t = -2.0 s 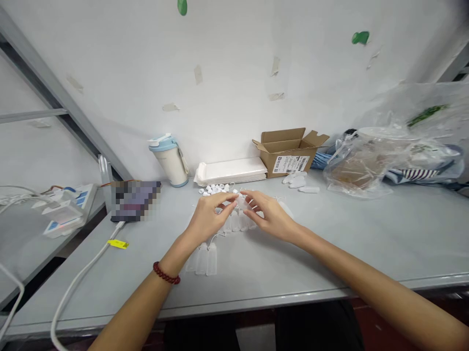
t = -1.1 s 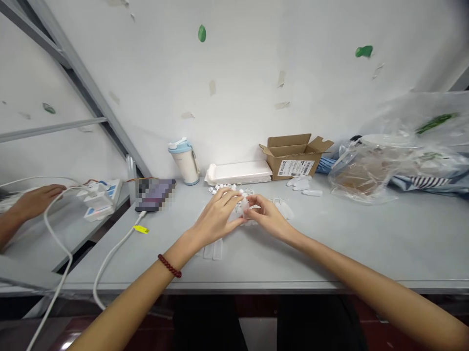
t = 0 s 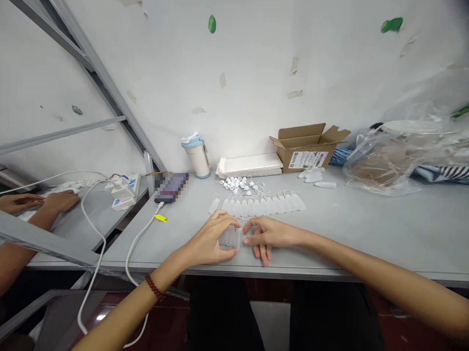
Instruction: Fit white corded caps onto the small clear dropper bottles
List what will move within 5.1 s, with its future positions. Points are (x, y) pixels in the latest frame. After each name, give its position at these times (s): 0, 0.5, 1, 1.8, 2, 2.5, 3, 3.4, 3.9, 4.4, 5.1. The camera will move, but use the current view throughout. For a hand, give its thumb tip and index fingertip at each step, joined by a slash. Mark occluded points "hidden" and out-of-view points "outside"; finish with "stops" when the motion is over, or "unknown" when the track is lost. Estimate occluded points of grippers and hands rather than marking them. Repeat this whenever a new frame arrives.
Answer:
small clear dropper bottle: hidden hidden hidden hidden hidden (306, 175) (308, 178) (304, 176) (261, 191) (262, 193) (260, 195)
white corded cap: hidden hidden hidden hidden hidden (231, 179) (239, 179) (240, 180) (254, 185) (259, 188) (256, 188)
left hand: (234, 248)/(242, 230) (236, 247)/(241, 229) (239, 221)/(238, 209) (255, 189)/(257, 190) (252, 182)/(254, 185) (238, 177)/(238, 177) (243, 181)/(241, 177) (246, 181)/(242, 179) (258, 190)/(257, 188) (260, 191)/(261, 190) (260, 191)/(259, 193)
right hand: (241, 243)/(242, 237) (242, 240)/(241, 235) (257, 220)/(259, 224) (314, 178)/(304, 175) (314, 178)/(306, 173) (311, 180)/(303, 171) (316, 185)/(307, 178) (304, 179)/(298, 174) (263, 198)/(261, 186) (262, 199)/(262, 187) (260, 202)/(260, 189)

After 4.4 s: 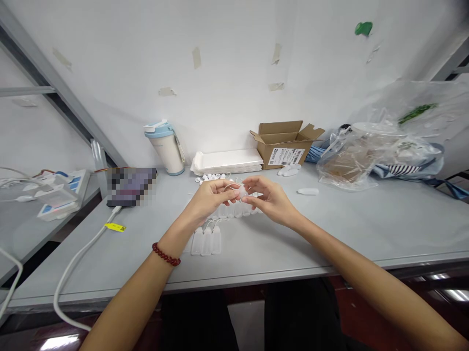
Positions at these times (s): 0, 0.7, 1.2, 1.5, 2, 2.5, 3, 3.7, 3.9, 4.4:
small clear dropper bottle: (243, 193) (241, 196) (240, 193) (245, 191) (243, 199) (232, 246) (228, 241) stops
white corded cap: (239, 187) (236, 187) (236, 185) (243, 180) (241, 188) (234, 232) hidden hidden hidden (226, 227)
left hand: (240, 191)/(241, 189) (240, 190)/(239, 192) (242, 191)/(238, 191) (242, 192)/(240, 186) (247, 210)/(245, 191) (235, 267)/(231, 240) (233, 258)/(226, 233) (235, 256)/(227, 232) (239, 236)/(224, 225) (229, 195)/(223, 200)
right hand: (242, 199)/(242, 185) (240, 203)/(240, 188) (243, 200)/(237, 187) (246, 192)/(242, 183) (245, 198)/(239, 194) (238, 241)/(246, 248) (237, 240)/(237, 244) (236, 240)/(230, 242) (240, 236)/(236, 239) (303, 177)/(301, 175)

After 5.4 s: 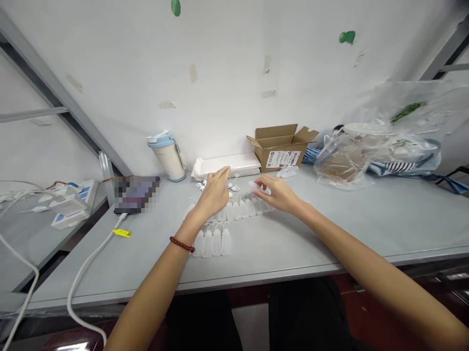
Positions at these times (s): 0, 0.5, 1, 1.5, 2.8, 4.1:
small clear dropper bottle: (254, 187) (247, 186) (251, 186) (253, 186) (251, 193) (243, 221)
white corded cap: (229, 175) (245, 177) (249, 179) (252, 179) (252, 183) (242, 208)
left hand: (223, 188)/(233, 170) (235, 197)/(250, 179) (241, 197)/(254, 182) (244, 198)/(256, 185) (253, 200)/(258, 181) (248, 233)/(251, 210)
right hand: (253, 191)/(253, 188) (248, 191)/(249, 189) (249, 190)/(250, 192) (251, 188)/(249, 177) (254, 189)/(246, 186) (245, 216)/(242, 215)

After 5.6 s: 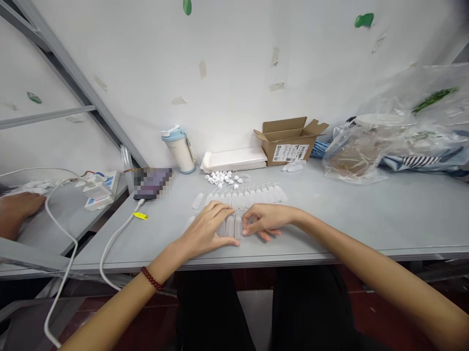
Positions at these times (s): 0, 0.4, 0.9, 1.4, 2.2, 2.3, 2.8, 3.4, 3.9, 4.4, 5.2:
small clear dropper bottle: hidden hidden hidden (290, 168) (294, 168) (294, 169) (252, 179) (251, 178) (251, 177) (250, 184) (251, 183)
white corded cap: hidden hidden hidden hidden (226, 174) (226, 175) (232, 178) (242, 180) (248, 170) stops
left hand: (239, 246)/(239, 213) (240, 245)/(237, 213) (232, 185)/(240, 184) (242, 182)/(250, 180) (225, 176)/(233, 168) (226, 176)/(234, 169) (233, 180)/(239, 174) (244, 184)/(246, 174) (248, 186)/(252, 171) (251, 188)/(256, 173) (253, 191)/(258, 171)
right hand: (244, 236)/(249, 236) (245, 236)/(248, 235) (284, 169)/(281, 172) (300, 172)/(290, 168) (306, 174)/(296, 169) (306, 176)/(296, 171) (257, 182)/(254, 180) (254, 182)/(252, 179) (254, 184)/(252, 180) (254, 186)/(248, 171) (256, 183)/(250, 174)

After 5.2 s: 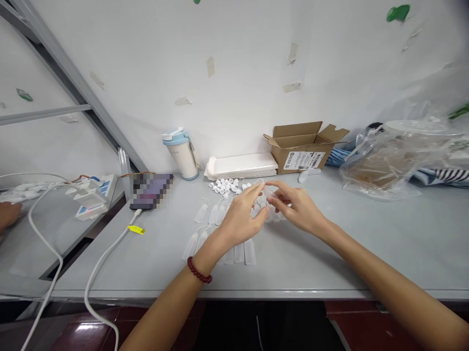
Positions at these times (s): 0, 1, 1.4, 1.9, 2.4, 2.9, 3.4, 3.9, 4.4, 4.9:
small clear dropper bottle: (264, 197) (266, 198) (267, 196) (266, 193) (267, 195) (266, 199) (266, 202) (271, 200) (267, 207) (263, 251)
white corded cap: (263, 184) (265, 185) (265, 184) (261, 188) (261, 189) (261, 194) (262, 192) (270, 190) (266, 196) (261, 236)
left hand: (267, 208)/(272, 184) (269, 212)/(272, 184) (270, 211)/(273, 188) (263, 201)/(269, 192) (263, 202)/(268, 191) (263, 194)/(259, 199) (263, 194)/(268, 199) (270, 213)/(277, 197) (270, 221)/(275, 202) (266, 268)/(271, 244)
right hand: (270, 197)/(262, 186) (270, 196)/(263, 186) (271, 196)/(263, 184) (269, 195)/(265, 187) (266, 198)/(268, 191) (264, 204)/(264, 195) (266, 199)/(261, 189) (264, 197)/(266, 193) (263, 203)/(268, 197) (280, 250)/(277, 241)

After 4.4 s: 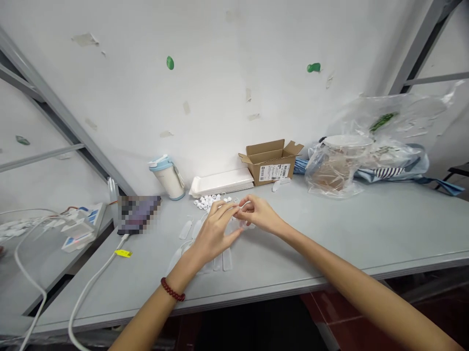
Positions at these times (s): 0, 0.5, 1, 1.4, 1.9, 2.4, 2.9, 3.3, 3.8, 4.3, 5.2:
small clear dropper bottle: (241, 216) (239, 257) (235, 255) stops
small clear dropper bottle: (278, 184) (278, 184) (278, 184) (278, 184) (277, 186) (276, 188) (275, 189) (255, 192) (251, 194) (244, 198) (245, 212)
white corded cap: (240, 207) (238, 243) (234, 243) stops
white corded cap: hidden hidden hidden hidden hidden hidden (227, 187) (227, 202) (238, 194) (240, 192) (243, 203)
left hand: (241, 228)/(244, 211) (240, 271)/(244, 248) (236, 265)/(240, 245) (235, 269)/(236, 243) (229, 202)/(238, 202) (227, 199)/(237, 194) (219, 194)/(232, 185) (223, 203)/(233, 199) (232, 200)/(243, 192) (233, 200)/(244, 193) (247, 220)/(248, 203)
right hand: (234, 213)/(240, 208) (246, 251)/(248, 245) (245, 262)/(243, 254) (250, 233)/(249, 231) (286, 188)/(275, 181) (284, 191)/(273, 184) (280, 190)/(274, 187) (252, 194)/(253, 193) (251, 199)/(250, 197) (245, 204)/(244, 203) (244, 214)/(238, 211)

